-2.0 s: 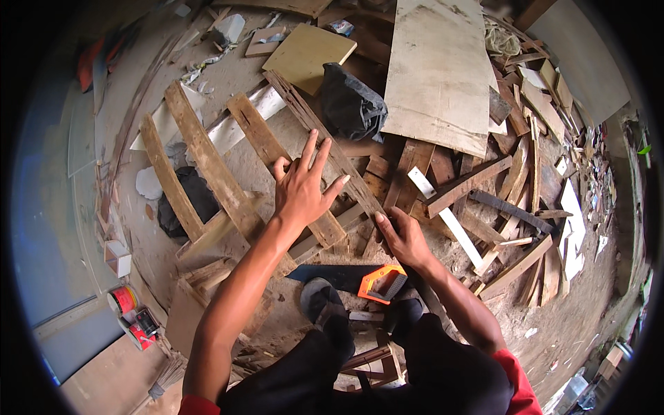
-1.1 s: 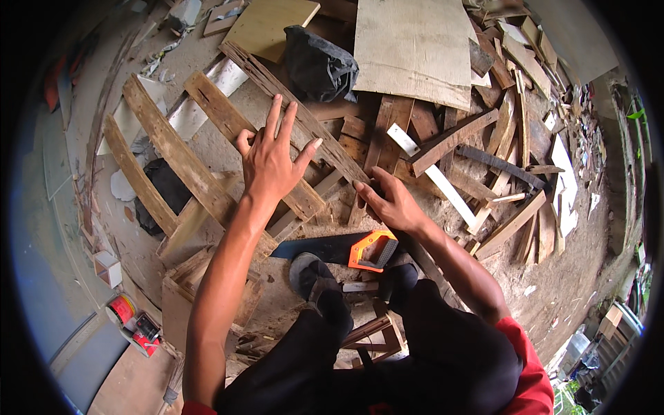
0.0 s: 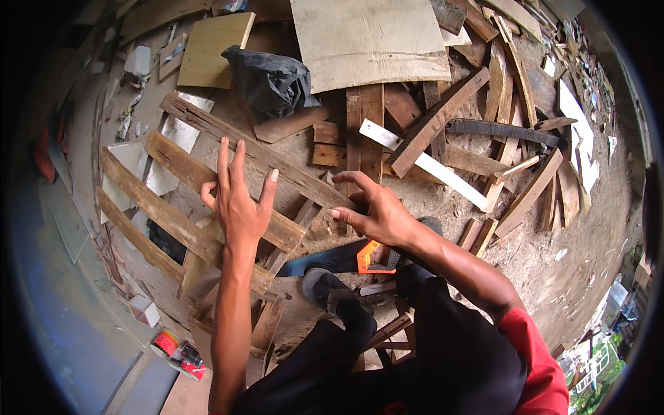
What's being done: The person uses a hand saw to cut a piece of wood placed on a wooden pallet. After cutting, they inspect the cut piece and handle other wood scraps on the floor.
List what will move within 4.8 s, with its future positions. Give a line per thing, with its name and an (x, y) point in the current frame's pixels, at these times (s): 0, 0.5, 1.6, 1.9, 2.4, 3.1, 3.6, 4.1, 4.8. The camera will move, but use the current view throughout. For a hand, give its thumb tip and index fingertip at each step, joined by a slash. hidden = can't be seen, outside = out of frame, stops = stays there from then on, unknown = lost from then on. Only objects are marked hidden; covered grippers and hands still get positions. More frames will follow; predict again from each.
long weathered wooden plank: (306, 184) (307, 185) (293, 178) (291, 175) (290, 172) (301, 179) stops

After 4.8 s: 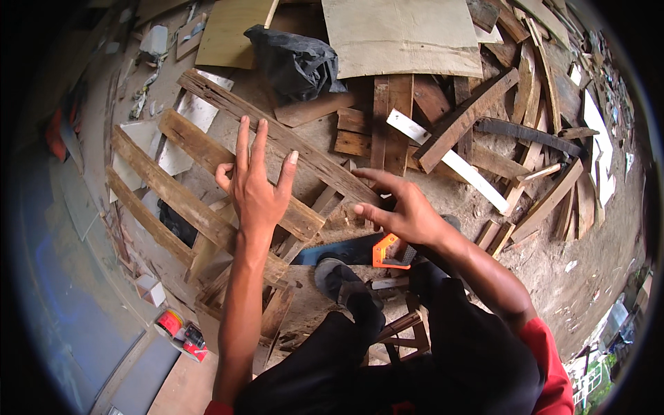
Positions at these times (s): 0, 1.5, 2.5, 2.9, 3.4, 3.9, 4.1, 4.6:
long weathered wooden plank: (322, 166) (323, 168) (316, 161) (317, 161) (312, 153) (313, 148) (310, 150) (311, 155)
left hand: (293, 158)/(263, 123) (292, 157)/(263, 123) (296, 156)/(265, 121) (296, 156)/(265, 122) (196, 73)/(191, 71) (196, 66)/(193, 69) (191, 70)/(192, 71) (189, 72)/(193, 71)
right hand: (360, 208)/(363, 180) (358, 194)/(363, 199) (360, 192)/(368, 198) (360, 195)/(368, 196) (365, 195)/(368, 195) (368, 192)/(371, 196) (366, 194)/(368, 196) (361, 195)/(367, 198)

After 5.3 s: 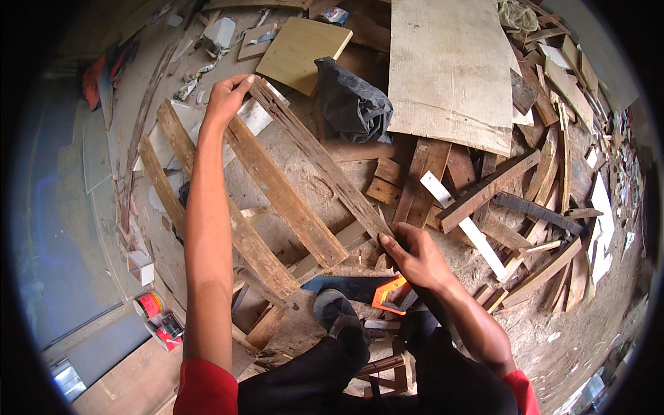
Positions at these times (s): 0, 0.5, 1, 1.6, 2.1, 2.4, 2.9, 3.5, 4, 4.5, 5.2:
long weathered wooden plank: (347, 193) (346, 192) (347, 191) (347, 190) (351, 198) (351, 198) (354, 194) (347, 196) (280, 319) hidden hidden
left hand: (252, 77)/(255, 78) (254, 77)/(254, 79) (256, 76)/(255, 82) (258, 76)/(252, 80) (254, 76)/(247, 77) (254, 75)/(249, 76) (257, 74)/(252, 75) (207, 68)/(229, 71) (38, 190)/(52, 187) unknown
right hand: (383, 237)/(386, 244) (383, 237)/(384, 245) (383, 238)/(385, 245) (383, 238)/(383, 246) (382, 236)/(386, 246) (383, 239)/(385, 244) (385, 239)/(385, 243) (387, 243)/(386, 243) (396, 329)/(396, 313) unknown

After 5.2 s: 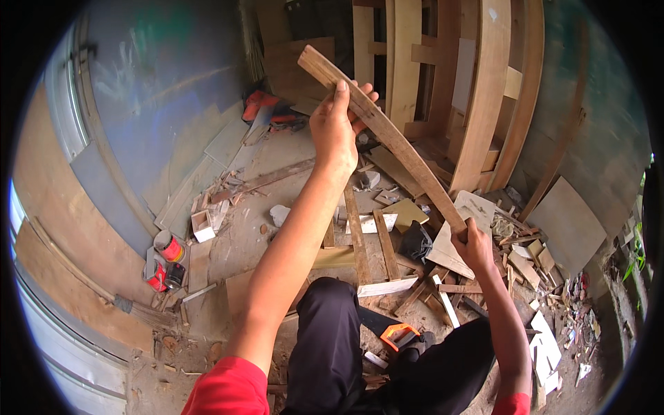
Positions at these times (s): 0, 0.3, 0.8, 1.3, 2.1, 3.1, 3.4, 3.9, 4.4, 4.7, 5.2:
long weathered wooden plank: (405, 154) (394, 159) (392, 140) (336, 230) (289, 302) (289, 302) (289, 301) (293, 304) (281, 298) (276, 299) (279, 288)
hand saw with orange handle: (379, 325) (379, 325) (379, 325) (379, 325) (377, 326) (372, 326) (381, 318) (415, 324) (419, 327) (407, 324) (400, 317)
left hand: (339, 83)/(352, 84) (337, 102)/(347, 104) (328, 63)/(348, 75) unknown
right hand: (453, 236)/(465, 230) (451, 239)/(462, 232) (433, 201)/(449, 188) (378, 187)/(394, 177) (401, 331)/(407, 332) (390, 344)/(394, 337) (395, 318)/(399, 323) (434, 326)/(437, 334) (439, 347)/(437, 354) (430, 352)/(429, 360) (415, 350)/(415, 357)

